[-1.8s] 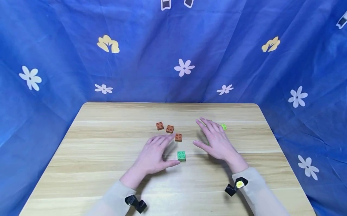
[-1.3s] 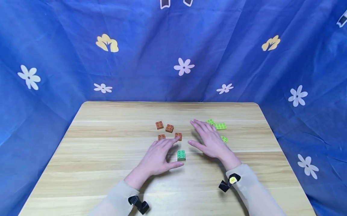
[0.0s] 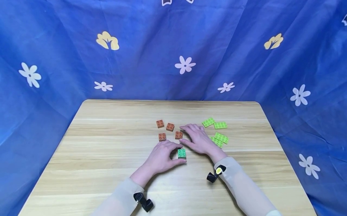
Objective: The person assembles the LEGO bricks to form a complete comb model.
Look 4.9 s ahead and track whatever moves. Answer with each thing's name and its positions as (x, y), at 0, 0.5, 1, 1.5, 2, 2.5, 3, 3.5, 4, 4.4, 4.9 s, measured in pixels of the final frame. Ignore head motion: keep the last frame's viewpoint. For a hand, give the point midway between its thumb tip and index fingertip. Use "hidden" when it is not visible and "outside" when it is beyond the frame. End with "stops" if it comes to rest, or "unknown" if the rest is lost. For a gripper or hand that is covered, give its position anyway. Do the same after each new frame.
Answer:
brown square LEGO brick: (179, 135) (179, 135) (179, 134) (180, 135) (183, 136) (184, 141) (186, 146) (183, 151) stops
right hand: (171, 133) (169, 135) (169, 135) (169, 135) (172, 136) (173, 142) (174, 148) (171, 153) stops

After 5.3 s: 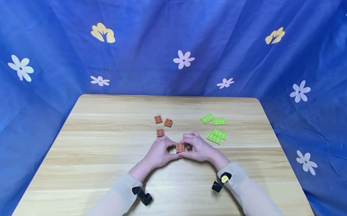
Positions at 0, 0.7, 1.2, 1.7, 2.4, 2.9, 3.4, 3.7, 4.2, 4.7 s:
right hand: (169, 152) (170, 151) (171, 151) (173, 150) (196, 140) (201, 140) (201, 138) (200, 137) (198, 136) (193, 137)

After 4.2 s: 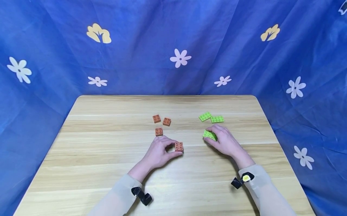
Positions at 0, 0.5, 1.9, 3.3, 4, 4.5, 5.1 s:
lime green rectangular LEGO plate: (210, 136) (205, 136) (182, 145) stops
right hand: (196, 134) (191, 135) (167, 147) stops

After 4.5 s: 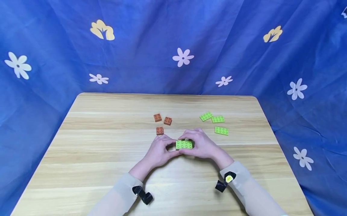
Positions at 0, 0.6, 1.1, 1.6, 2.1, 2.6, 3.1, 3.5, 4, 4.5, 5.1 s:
brown square LEGO brick: (160, 131) (160, 131) (160, 131) (160, 131) (160, 131) (160, 131) (159, 130) (161, 132) (175, 141) (180, 144) (181, 144)
left hand: (171, 148) (171, 148) (172, 149) (168, 147) (155, 134) (152, 130) (153, 130) (156, 133) (171, 142) (175, 145) (175, 145)

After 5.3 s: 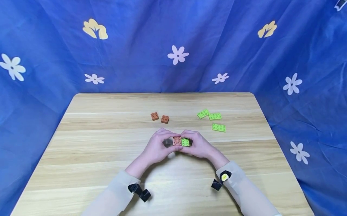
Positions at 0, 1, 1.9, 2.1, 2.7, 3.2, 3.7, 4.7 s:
right hand: (167, 146) (167, 146) (167, 146) (167, 146) (174, 145) (181, 141) (192, 131) (203, 127)

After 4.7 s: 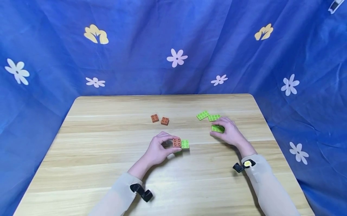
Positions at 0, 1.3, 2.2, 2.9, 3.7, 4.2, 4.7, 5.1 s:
lime green rectangular LEGO plate: (218, 128) (218, 127) (210, 128) (193, 135) (180, 141) stops
right hand: (203, 129) (203, 127) (193, 128) (177, 136) (164, 144) stops

